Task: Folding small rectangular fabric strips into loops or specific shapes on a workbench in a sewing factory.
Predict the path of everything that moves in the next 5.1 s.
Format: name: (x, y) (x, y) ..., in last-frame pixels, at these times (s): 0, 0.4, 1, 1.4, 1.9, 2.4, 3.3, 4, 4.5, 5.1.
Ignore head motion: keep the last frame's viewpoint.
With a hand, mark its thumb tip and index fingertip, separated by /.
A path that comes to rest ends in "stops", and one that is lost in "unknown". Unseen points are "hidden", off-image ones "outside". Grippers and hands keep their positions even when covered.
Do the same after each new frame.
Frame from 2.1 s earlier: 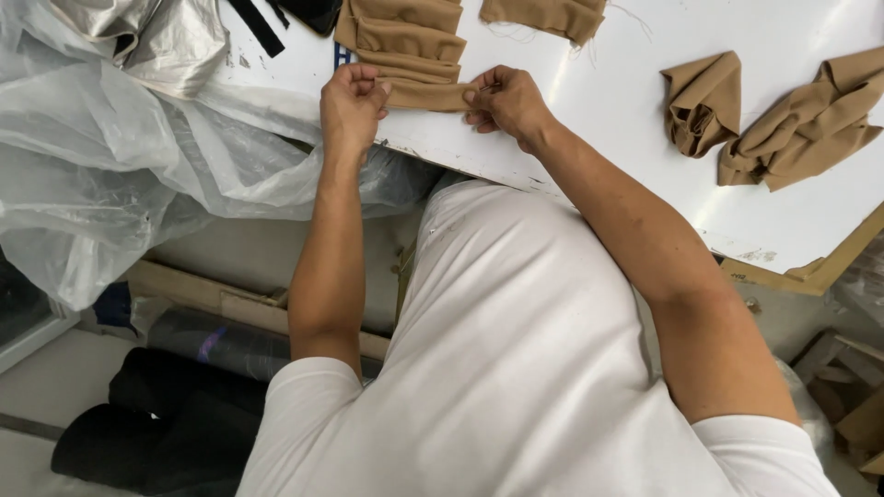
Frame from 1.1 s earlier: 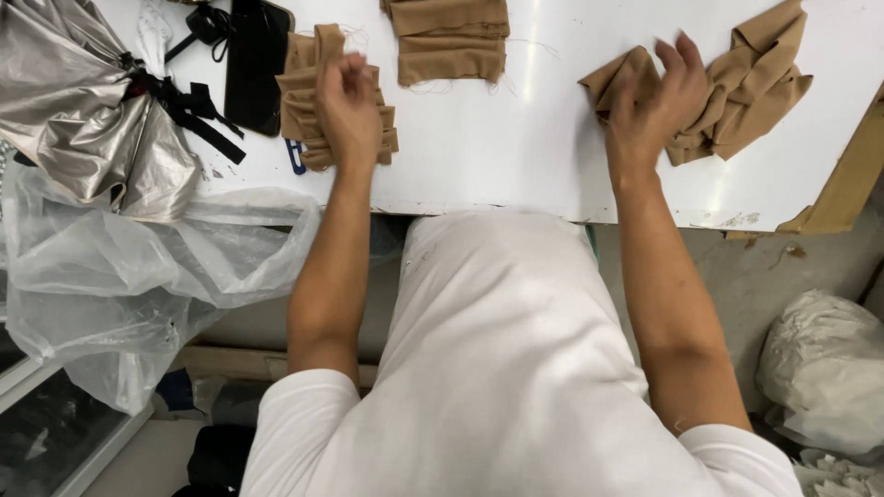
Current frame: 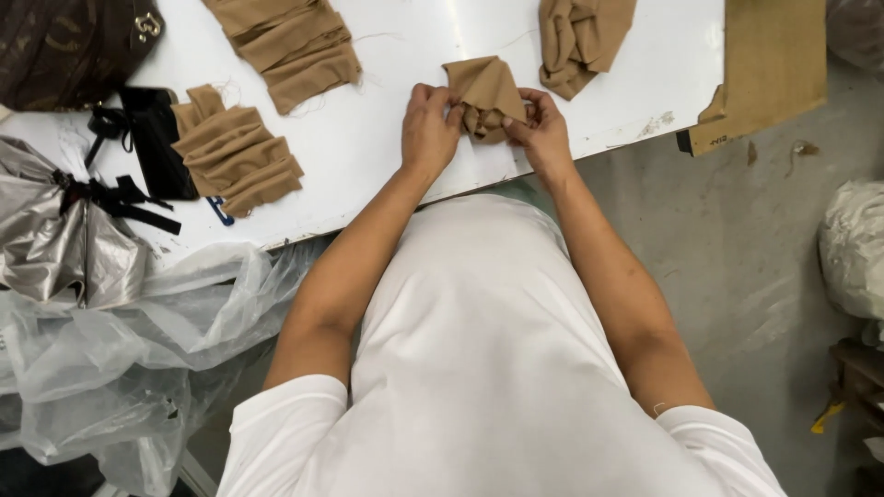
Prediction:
tan fabric band: (485, 94) (502, 119) (548, 113) (567, 97) (540, 101) (582, 101) (483, 155) (341, 111) (283, 40) hidden
left hand: (458, 109)/(456, 100) (494, 84)/(482, 106) (529, 121)/(511, 92) (539, 118)/(547, 112) (489, 84)/(508, 61) (509, 116)/(512, 97) (422, 166)/(428, 142) (305, 127)/(294, 106) (249, 66)/(220, 41) (463, 148)/(459, 130)
right hand: (506, 122)/(516, 94) (510, 138)/(517, 102) (573, 97)/(556, 103) (623, 81)/(604, 109) (607, 108)/(598, 118) (645, 85)/(641, 100) (543, 114)/(557, 134) (379, 94)/(388, 87) (362, 29)/outside (496, 142)/(507, 115)

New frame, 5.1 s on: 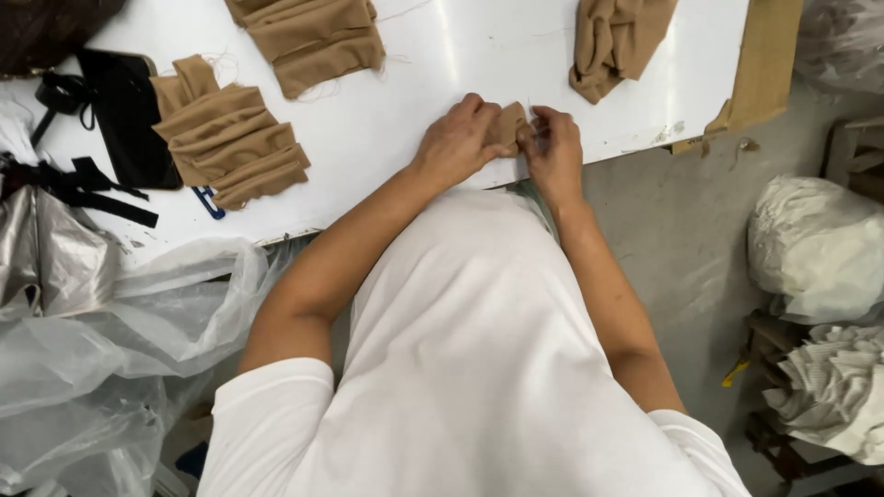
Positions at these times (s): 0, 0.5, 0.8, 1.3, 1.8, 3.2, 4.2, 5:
tan fabric band: (507, 130) (492, 107) (470, 100) (496, 138) (480, 119) (507, 113) (338, 59) hidden
bunch of tan fabric pieces: (619, 41) (619, 41) (619, 41) (619, 41) (619, 41) (619, 41) (619, 41) (622, 11)
left hand: (491, 142)/(489, 123) (462, 107)/(455, 103) (460, 103)/(448, 92) (495, 132)/(510, 109) (463, 87)/(473, 92) (462, 112)/(458, 74) (298, 75)/(274, 54) (396, 121)/(403, 116)
right hand: (522, 137)/(537, 110) (537, 121)/(543, 112) (485, 133)/(491, 115) (552, 123)/(543, 104) (560, 132)/(549, 131) (595, 126)/(586, 126) (379, 49)/(387, 30) (622, 21)/outside

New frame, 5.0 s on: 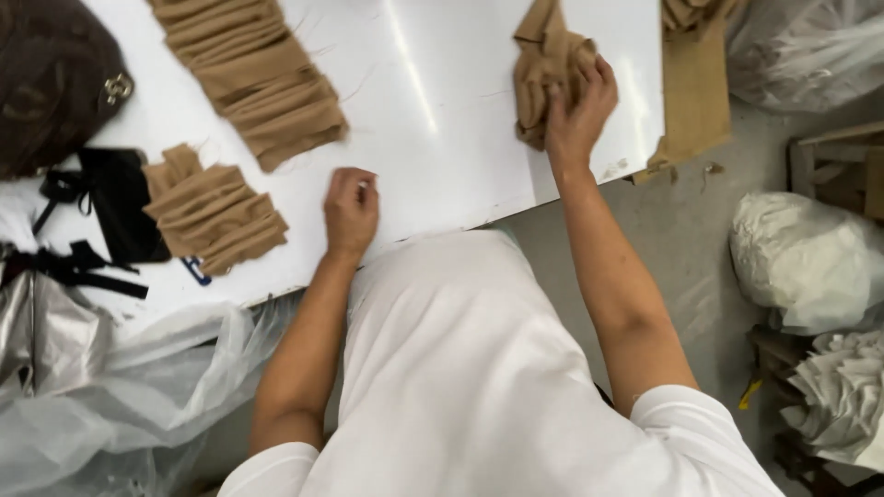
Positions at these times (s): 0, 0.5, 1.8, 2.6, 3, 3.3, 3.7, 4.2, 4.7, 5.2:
tan fabric band: hidden outside (698, 129) (638, 134) (626, 141) (650, 152) (682, 175) (664, 183) (602, 188) (600, 217)
tan fabric band: hidden hidden (520, 141) hidden hidden hidden (458, 120) stops
left hand: (364, 184)/(369, 179) (388, 185)/(391, 180) (547, 155)/(536, 151) (548, 108)/(556, 100) (539, 90)/(544, 93) (550, 128)/(555, 123) (567, 146)/(584, 156) (593, 187)/(582, 176) (516, 132)/(514, 134) (507, 163)/(506, 156)
right hand: (551, 84)/(569, 60) outside (726, 89)/(706, 90) (661, 162)/(657, 149) (648, 156)/(631, 147) (656, 146)/(646, 144) (692, 155)/(665, 171) (668, 161)/(645, 171) (596, 226)/(589, 231) (582, 262)/(581, 250)

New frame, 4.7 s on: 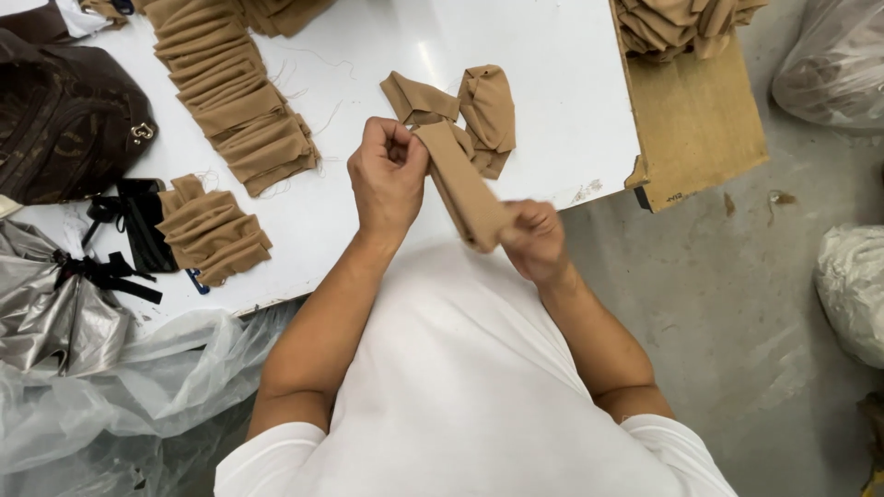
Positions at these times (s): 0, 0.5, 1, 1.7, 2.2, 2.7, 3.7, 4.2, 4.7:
tan fabric band: (463, 186) (462, 213) (469, 214) (424, 228) (356, 196) (249, 129) (239, 133) stops
tan fabric band: (418, 98) (418, 98) (418, 98) (418, 98) (418, 98) (418, 98) (401, 95) (362, 173) (360, 162)
left hand: (418, 143)/(413, 144) (411, 172)/(405, 164) (415, 251)/(431, 254) (389, 258)/(395, 230) (323, 209)/(316, 204) (217, 144)/(194, 131) (330, 180)/(336, 176) (363, 164)/(386, 169) (331, 152)/(363, 171)
right hand: (502, 233)/(499, 238) (487, 269)/(486, 256) (522, 193)/(530, 170) (470, 192)/(468, 203) (395, 172)/(403, 174) (286, 99)/(298, 96) (410, 77)/(420, 82) (416, 147)/(429, 127) (396, 183)/(394, 177)

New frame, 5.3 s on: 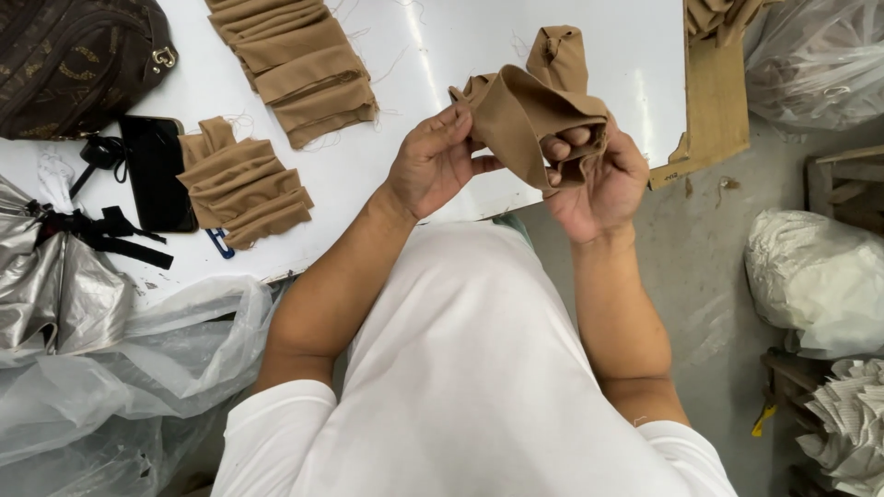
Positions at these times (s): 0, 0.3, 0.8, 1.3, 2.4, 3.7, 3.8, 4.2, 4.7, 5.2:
tan fabric band: (532, 127) (533, 142) (556, 160) (530, 148) (446, 158) (307, 79) (307, 79) hidden hidden hidden
tan fabric band: (506, 99) (506, 99) (506, 99) (506, 99) (506, 99) (506, 99) (496, 102) (515, 119) (572, 195) (628, 204)
left hand: (467, 111)/(489, 114) (492, 125)/(497, 108) (504, 125)/(515, 146) (458, 125)/(464, 128) (402, 164)/(385, 151) (368, 122)/(369, 118) (471, 126)/(446, 122) (494, 109)/(493, 116) (555, 156)/(549, 158) (574, 207)/(578, 172)
right hand: (606, 128)/(587, 134) (594, 128)/(575, 152) (608, 144)/(597, 167) (611, 152)/(599, 178) (489, 158)/(502, 151) (520, 120)/(526, 88) (516, 119)/(527, 89) (549, 142)/(549, 120) (581, 156)/(546, 179) (620, 180)/(607, 172)

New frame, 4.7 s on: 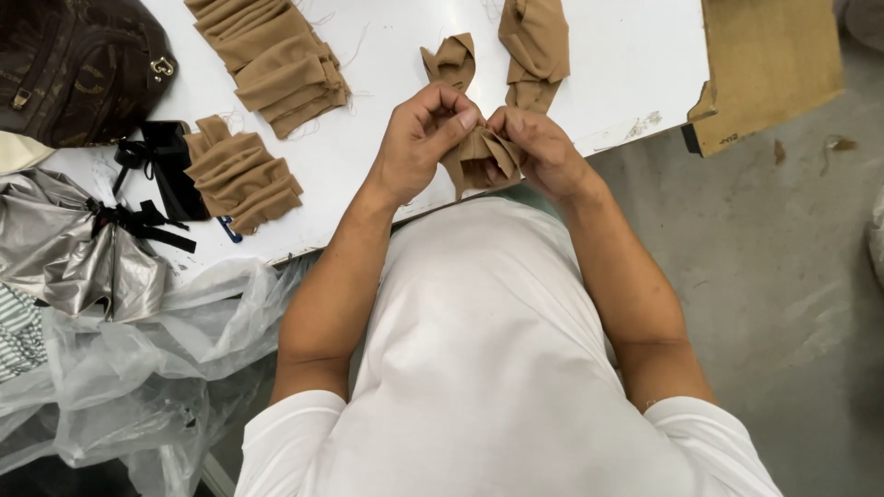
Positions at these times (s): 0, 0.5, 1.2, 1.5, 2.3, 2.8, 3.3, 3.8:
tan fabric band: (482, 157) (529, 163) (531, 107) (558, 90) (523, 107) (479, 136) (413, 161) (332, 117)
left hand: (474, 117)/(472, 120) (483, 171)/(500, 132) (456, 98)/(461, 111) (487, 107)/(499, 106) (456, 108)/(466, 117) (423, 130)/(432, 93) (370, 167)/(389, 139) (306, 146)/(319, 107)
right hand: (515, 115)/(491, 145) (555, 138)/(540, 130) (592, 80)/(573, 104) (622, 50)/(609, 80) (605, 81)/(589, 108) (559, 112)/(562, 128) (512, 115)/(524, 153) (448, 97)/(431, 103)

